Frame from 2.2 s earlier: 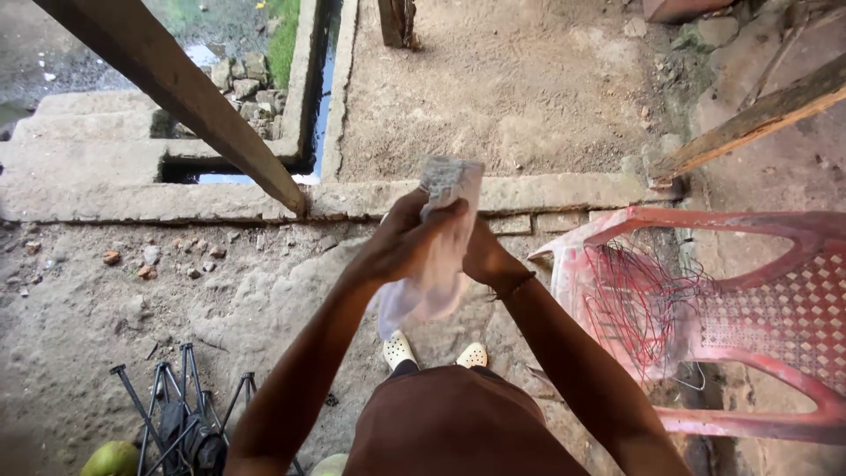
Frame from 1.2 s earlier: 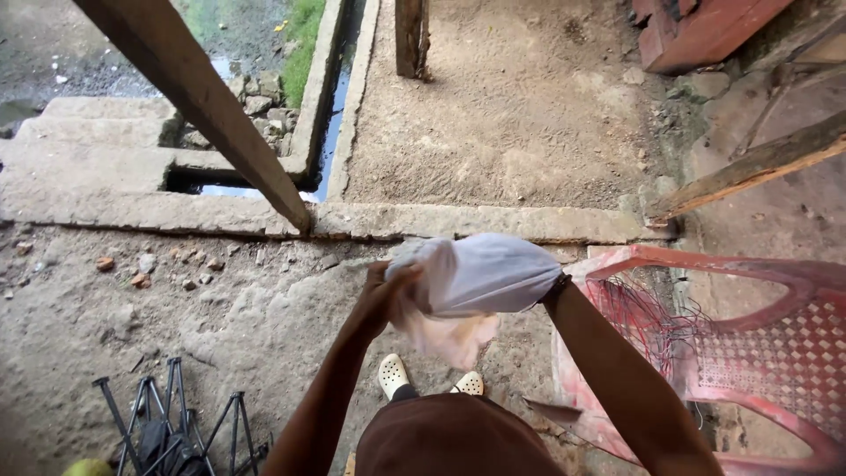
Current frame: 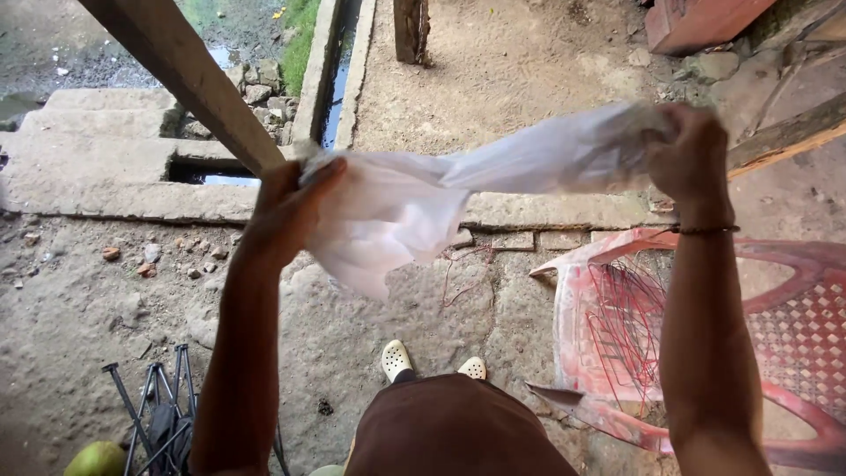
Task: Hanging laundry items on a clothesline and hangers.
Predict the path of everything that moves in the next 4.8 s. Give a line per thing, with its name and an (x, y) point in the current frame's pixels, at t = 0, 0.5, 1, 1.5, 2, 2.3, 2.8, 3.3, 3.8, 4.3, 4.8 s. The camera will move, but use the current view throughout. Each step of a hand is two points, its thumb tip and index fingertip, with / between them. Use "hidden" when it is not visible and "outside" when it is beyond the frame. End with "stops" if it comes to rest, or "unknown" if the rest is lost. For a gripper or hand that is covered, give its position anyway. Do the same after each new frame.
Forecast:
white lace-trimmed blouse: (430, 196) (420, 150) (437, 207) (527, 220) (499, 222) (478, 200) (492, 209) (485, 221) (541, 299) (635, 378) (652, 384)
left hand: (342, 175)/(337, 190) (486, 150)/(481, 154) (371, 180)/(335, 180) (485, 202)/(485, 180) (390, 192)/(394, 179) (363, 135)/(356, 126) (351, 146)/(354, 115) (450, 189)/(450, 181) (548, 240)/(521, 242) (650, 355)/(640, 361) (677, 396)/(662, 406)
right hand: (660, 126)/(671, 99) (455, 199)/(497, 148) (599, 116)/(593, 100) (581, 130)/(563, 99) (674, 159)/(672, 157) (661, 158)/(667, 146) (675, 197)/(675, 179) (603, 228)/(604, 226) (608, 328)/(595, 324) (637, 401)/(636, 406) (663, 401)/(668, 410)

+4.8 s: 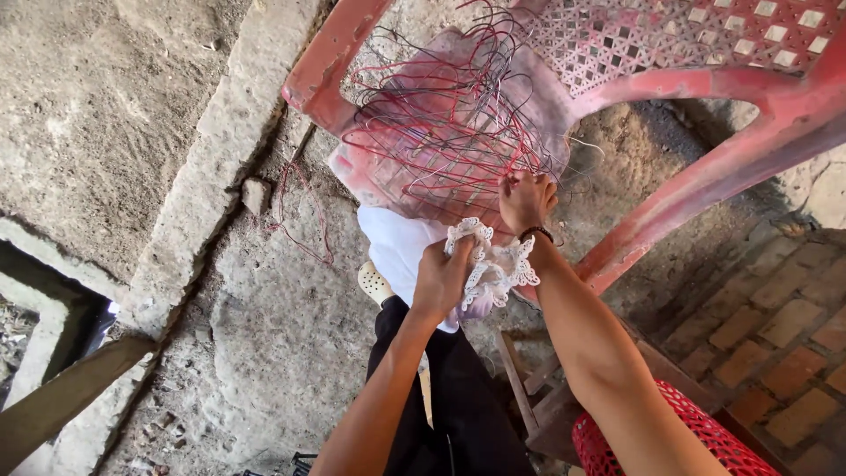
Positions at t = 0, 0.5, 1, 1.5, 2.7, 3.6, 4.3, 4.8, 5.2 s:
white lace-trimmed blouse: (436, 258) (441, 266) (426, 273) (294, 394) outside hidden outside outside outside
red wire hanger: hidden hidden (477, 139) (405, 227) hidden outside outside outside outside
left hand: (467, 239)/(471, 260) (454, 249)/(461, 256) (418, 263)/(429, 266) (280, 435)/(269, 409) unknown
right hand: (500, 181)/(514, 180) (503, 177)/(514, 189) (504, 169)/(505, 164) (447, 250)/(452, 248) unknown

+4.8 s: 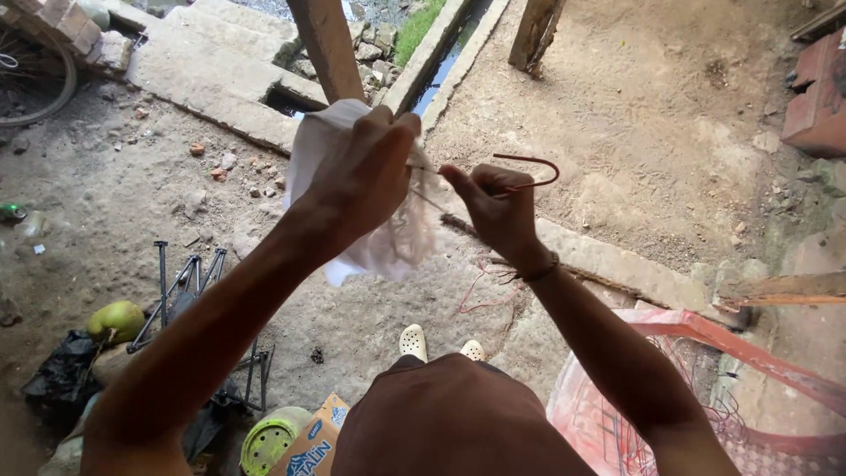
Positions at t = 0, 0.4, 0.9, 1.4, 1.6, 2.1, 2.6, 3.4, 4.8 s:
white lace-trimmed blouse: (383, 225) (339, 211) (364, 212) (352, 227) (351, 256) (382, 246) (411, 245) (442, 218) (76, 259)
red wire hanger: (443, 185) (444, 212) (429, 135) (441, 139) (382, 176) (358, 172) (409, 183) (455, 151) outside
left hand: (405, 161)/(412, 129) (418, 182)/(411, 161) (364, 113)/(353, 101) (366, 140)/(357, 127) (323, 168)/(309, 165) (296, 166)/(283, 168) (362, 194)/(353, 195) (391, 167)/(390, 157) outside
right hand: (454, 172)/(480, 208) (434, 180)/(441, 210) (554, 161)/(545, 164) (427, 229)/(424, 233) (465, 210)/(464, 207) (501, 185)/(497, 189) (471, 176)/(470, 175) (497, 143)/(502, 117) (179, 169)/(176, 164)

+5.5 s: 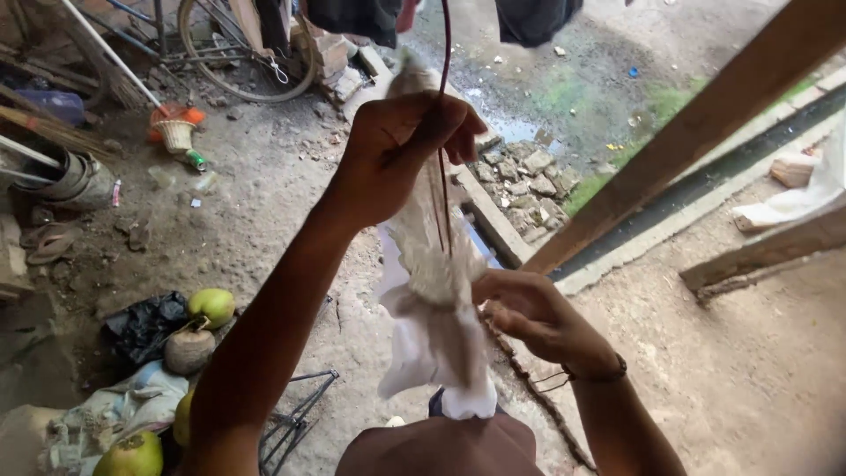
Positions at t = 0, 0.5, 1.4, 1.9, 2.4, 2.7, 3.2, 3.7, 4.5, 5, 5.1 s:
white lace-trimmed blouse: (434, 284) (445, 215) outside outside outside outside outside outside outside (471, 16) (473, 26)
red wire hanger: (442, 172) (464, 87) outside hidden hidden hidden hidden hidden hidden hidden hidden
left hand: (450, 109)/(474, 127) (503, 46)/(524, 60) outside outside outside outside outside outside (341, 83)/(374, 91) (398, 106)/(395, 86) (399, 97)/(396, 78)
right hand: (484, 312)/(462, 292) (483, 125)/(516, 31) outside unknown

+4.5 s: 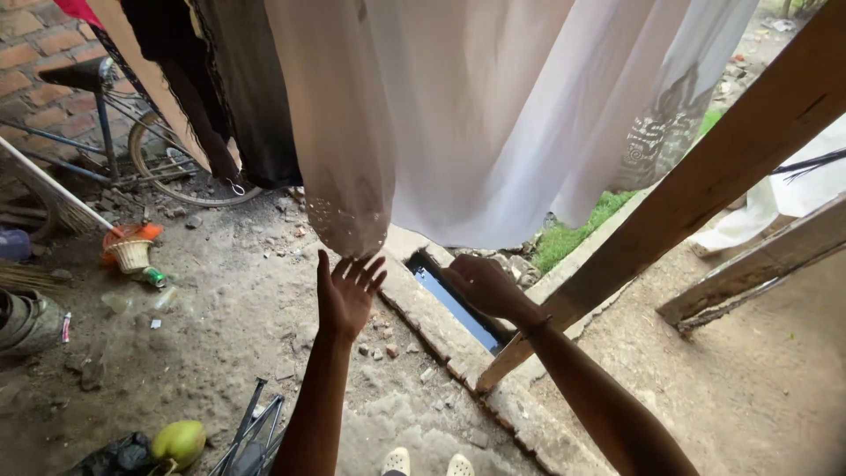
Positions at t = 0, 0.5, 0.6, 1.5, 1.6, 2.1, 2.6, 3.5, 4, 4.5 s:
white lace-trimmed blouse: (476, 112) (454, 154) (457, 164) (499, 287) (493, 288) (489, 291) (436, 285) (466, 271) (410, 270) (394, 268)
left hand: (321, 252)/(357, 242) (389, 259)/(380, 235) (388, 251)/(381, 228) (403, 304)/(410, 271) (403, 278)/(409, 248) (387, 210)/(399, 215) (490, 203)/(486, 199) (359, 270)/(362, 277) (300, 246)/(298, 231) (252, 244)/(251, 205)
right hand: (449, 271)/(455, 278) (405, 235)/(390, 239) (402, 234)/(388, 229) (468, 243)/(464, 230) (479, 246)/(473, 231) (536, 253)/(518, 231) (472, 249)/(469, 198) (508, 236)/(506, 212) (533, 215)/(545, 213) (532, 216)/(529, 204)

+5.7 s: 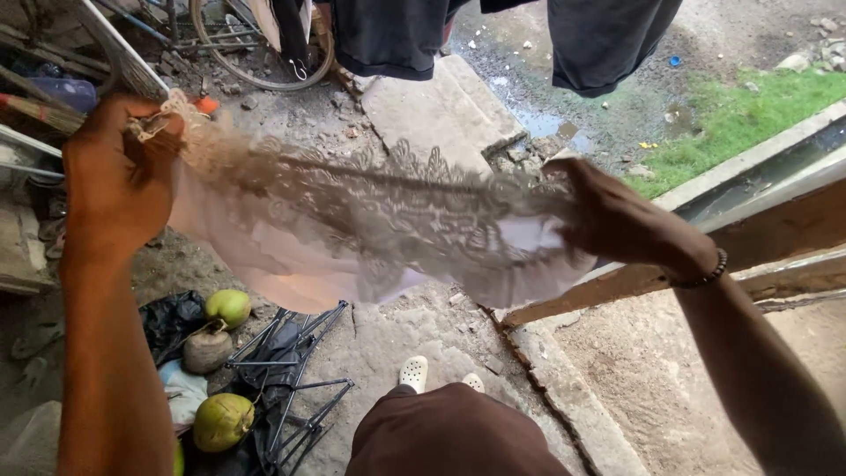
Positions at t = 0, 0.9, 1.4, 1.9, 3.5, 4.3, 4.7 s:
white lace-trimmed blouse: (383, 225) (421, 211) (436, 166) (439, 238) (483, 61) (500, 97) (494, 131)
left hand: (176, 131)/(160, 128) (390, 120)/(398, 136) (408, 124)/(415, 97) (408, 161)/(409, 127) outside outside outside
right hand: (553, 231)/(545, 174) (485, 171)/(469, 184) (484, 163)/(520, 87) (513, 169)/(508, 150) unknown

